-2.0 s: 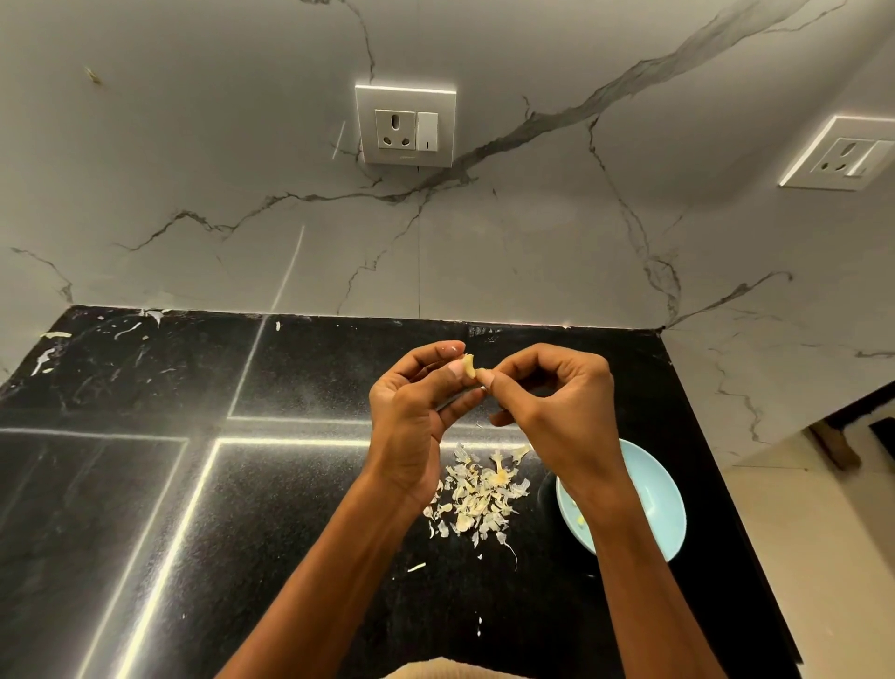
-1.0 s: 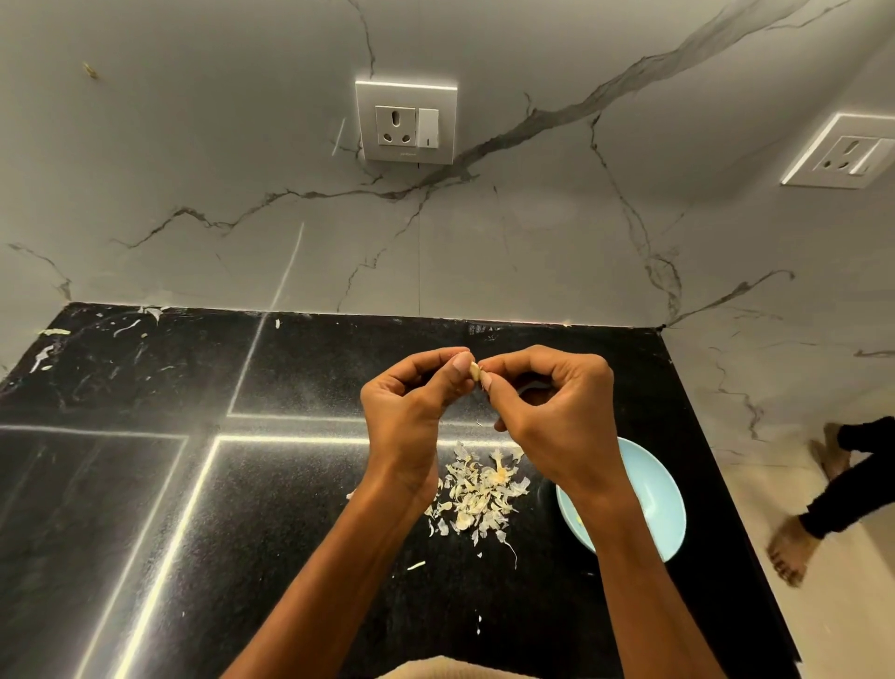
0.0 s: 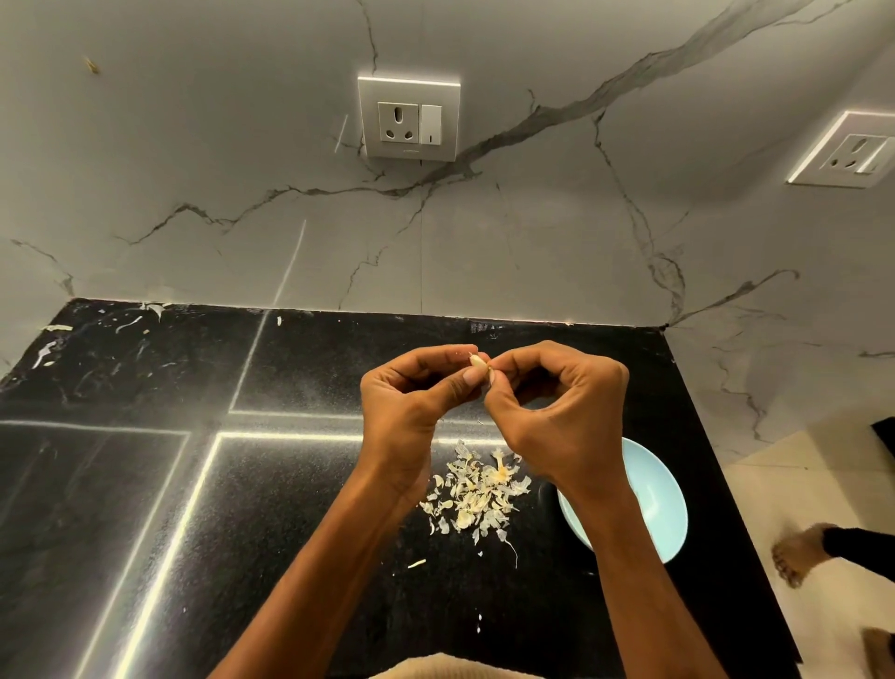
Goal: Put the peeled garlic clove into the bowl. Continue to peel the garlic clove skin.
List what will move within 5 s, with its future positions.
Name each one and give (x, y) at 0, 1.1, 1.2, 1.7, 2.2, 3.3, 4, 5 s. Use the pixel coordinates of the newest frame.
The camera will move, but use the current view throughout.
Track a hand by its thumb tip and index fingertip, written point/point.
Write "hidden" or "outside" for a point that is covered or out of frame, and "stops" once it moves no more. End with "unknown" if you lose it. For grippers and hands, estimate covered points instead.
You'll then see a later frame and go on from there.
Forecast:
small pale garlic clove: (478, 361) (479, 365) (479, 363) (483, 367) (489, 363) (566, 444) hidden hidden
left hand: (480, 376)/(473, 351) (473, 372)/(476, 354) (472, 372)/(475, 354) (483, 375)/(487, 364) (487, 374)/(486, 356) (529, 450)/(535, 437) (553, 524)/(567, 479) (394, 510)/(389, 473)
right hand: (488, 370)/(492, 363) (486, 376)/(500, 382) (486, 376)/(504, 377) (488, 365)/(488, 359) (510, 347)/(499, 355) (564, 444)/(565, 434) (569, 479)/(551, 470) (421, 480)/(415, 480)

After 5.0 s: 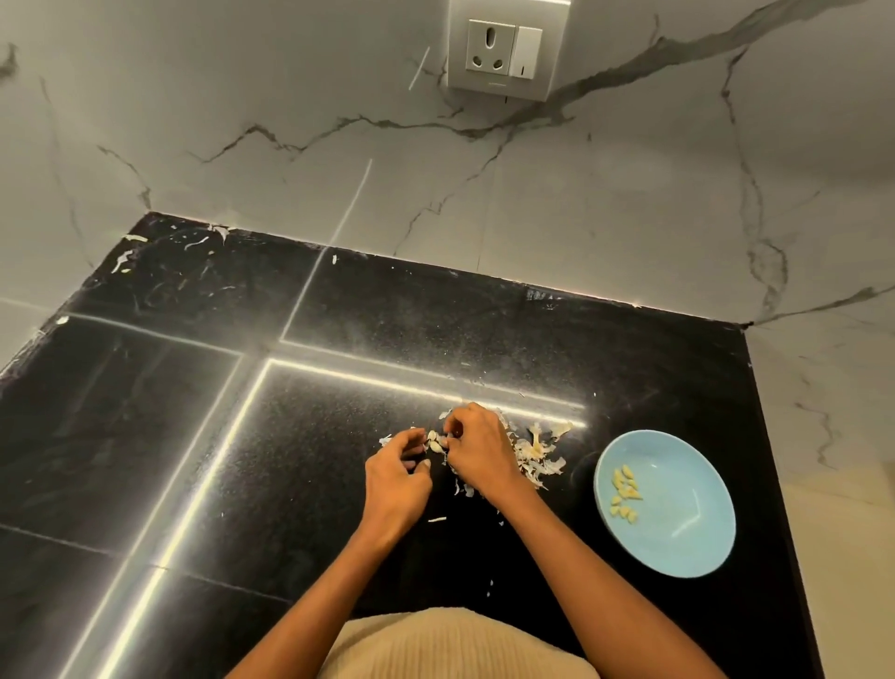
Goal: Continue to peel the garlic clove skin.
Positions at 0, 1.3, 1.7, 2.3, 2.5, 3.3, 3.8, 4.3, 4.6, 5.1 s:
left hand: (423, 465)/(423, 428) (527, 378)/(540, 392) (532, 384)/(544, 385) (522, 389)/(537, 385) (520, 356)/(529, 359) (519, 374)/(525, 376) (524, 368)/(535, 364) (510, 353)/(514, 347) (511, 356)/(514, 344) (515, 364)/(519, 357)
right hand: (453, 441)/(447, 440) (528, 370)/(533, 381) (531, 368)/(535, 378) (533, 373)/(535, 381) (532, 367)/(543, 367) (530, 386)/(517, 376) (550, 372)/(543, 378) (538, 368)/(534, 369) (534, 372)/(529, 370) (538, 385)/(531, 382)

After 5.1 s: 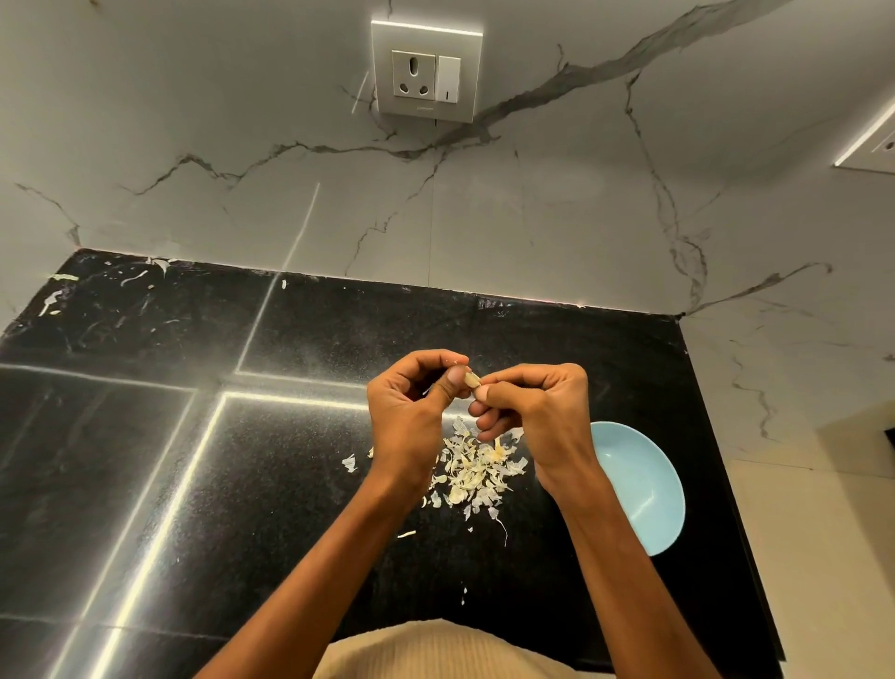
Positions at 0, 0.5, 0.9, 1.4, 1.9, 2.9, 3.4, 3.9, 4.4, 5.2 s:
small pale garlic clove: (471, 379) (481, 371) (473, 375) (457, 364) (464, 376) (475, 370) (480, 373) (483, 372) (483, 372) (455, 361)
left hand: (462, 370)/(464, 362) (473, 378)/(474, 366) (476, 384)/(477, 360) (451, 369)/(463, 348) (457, 372)/(463, 367) (467, 378)/(468, 366) (462, 379)/(473, 369) (461, 377)/(476, 367) (465, 374)/(479, 364) (444, 356)/(461, 351)
right hand: (486, 388)/(478, 385) (497, 368)/(487, 368) (494, 372)/(485, 370) (489, 364)/(484, 372) (469, 378)/(469, 369) (489, 367)/(477, 371) (485, 371)/(478, 369) (488, 368)/(481, 368) (484, 365)/(481, 365) (496, 360)/(485, 385)

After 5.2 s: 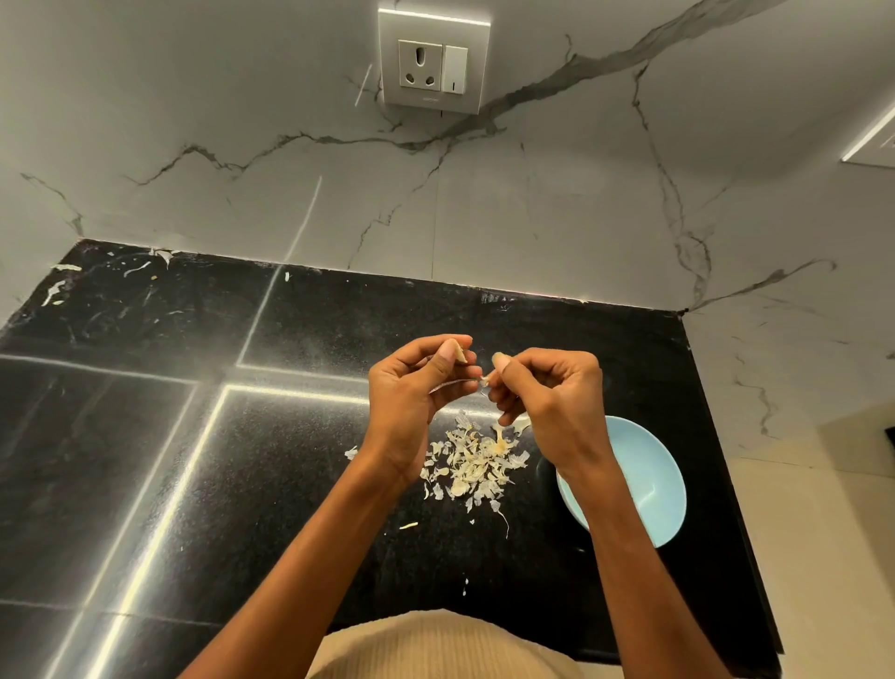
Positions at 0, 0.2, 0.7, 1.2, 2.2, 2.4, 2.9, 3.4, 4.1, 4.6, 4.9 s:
small pale garlic clove: (460, 353) (466, 361) (478, 362) (479, 369) (476, 369) (476, 370) (478, 369) (480, 375) (481, 368) stops
left hand: (449, 347)/(466, 342) (459, 358)/(467, 346) (472, 367)/(472, 355) (470, 375)/(473, 366) (467, 370)/(480, 367) (468, 371)/(478, 368) (470, 364)/(484, 360) (478, 381)/(479, 361) (468, 369)/(483, 363) (471, 367)/(478, 364) (476, 374)/(471, 353)
right hand: (501, 351)/(490, 377) (488, 363)/(488, 383) (494, 357)/(489, 355) (493, 367)/(487, 366) (492, 362)/(488, 361) (487, 362)/(485, 362) (484, 360)/(483, 362) (495, 357)/(495, 361) (497, 363)/(497, 367) (483, 369)/(486, 355) (484, 368)/(482, 362)

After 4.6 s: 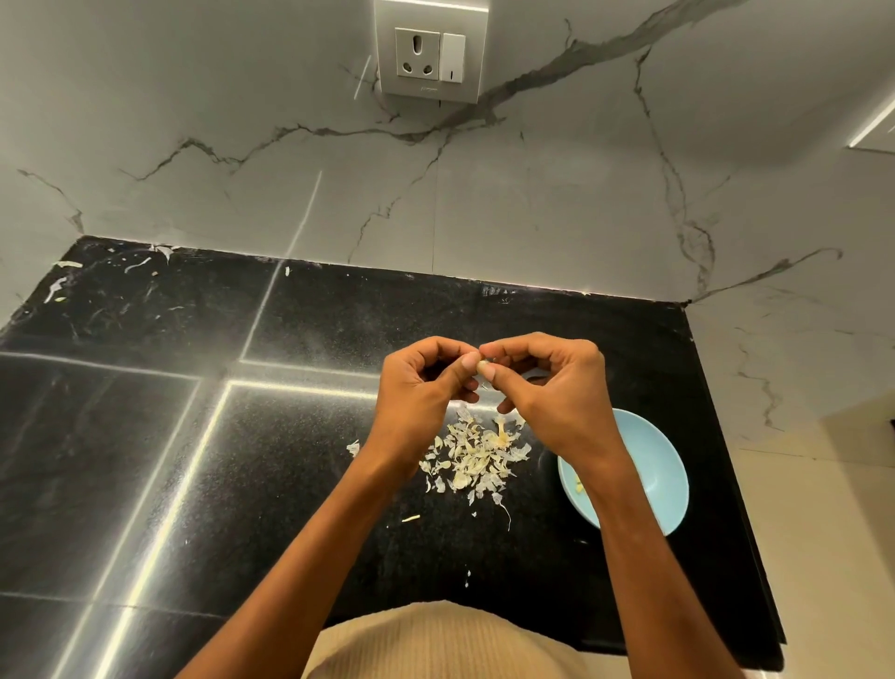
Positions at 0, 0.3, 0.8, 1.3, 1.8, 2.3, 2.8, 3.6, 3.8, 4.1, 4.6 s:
right hand: (483, 362)/(486, 348) (484, 361)/(482, 354) (482, 367)/(475, 362) (493, 355)/(489, 356) (489, 355)/(484, 355) (494, 350)/(494, 355) (488, 354)/(489, 359) (503, 351)/(502, 355) (497, 351)/(498, 356) (503, 347)/(503, 353) (492, 364)/(500, 373)

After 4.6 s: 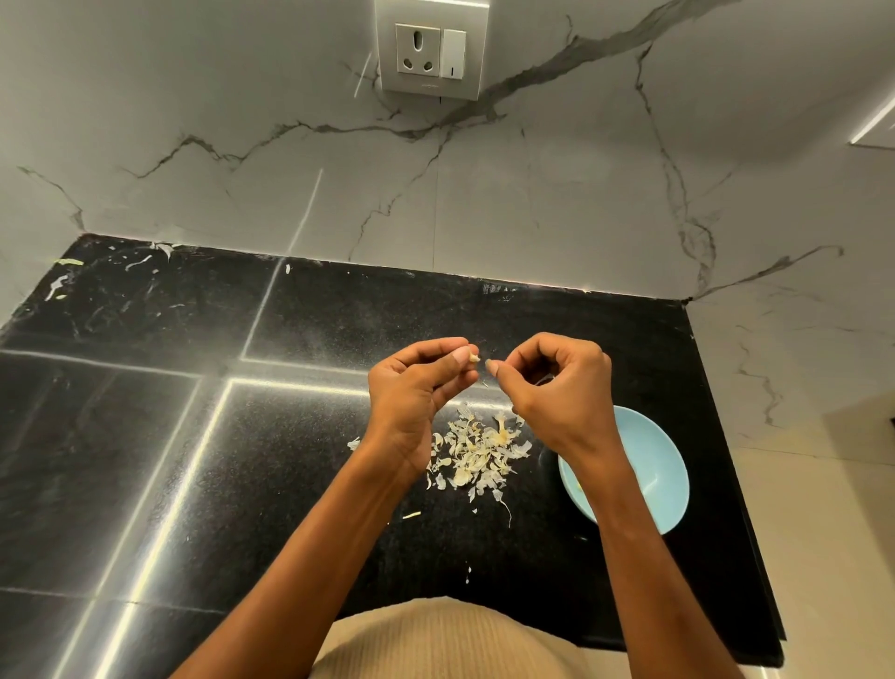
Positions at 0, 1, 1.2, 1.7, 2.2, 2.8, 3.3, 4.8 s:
small pale garlic clove: (473, 358) (476, 359) (481, 363) (478, 366) (482, 365) (487, 364) (481, 351) (583, 435)
left hand: (468, 355)/(465, 343) (471, 356)/(468, 345) (474, 359)/(471, 347) (475, 364)/(471, 352) (480, 369)/(476, 357) (477, 365)/(481, 349) (473, 360)/(472, 342) (539, 435)/(551, 418)
right hand: (492, 360)/(501, 369) (495, 369)/(496, 364) (485, 362)/(506, 373) (483, 368)/(479, 365) (483, 374)/(480, 371) (502, 356)/(498, 356) (510, 346)/(503, 370) (584, 431)/(584, 435)

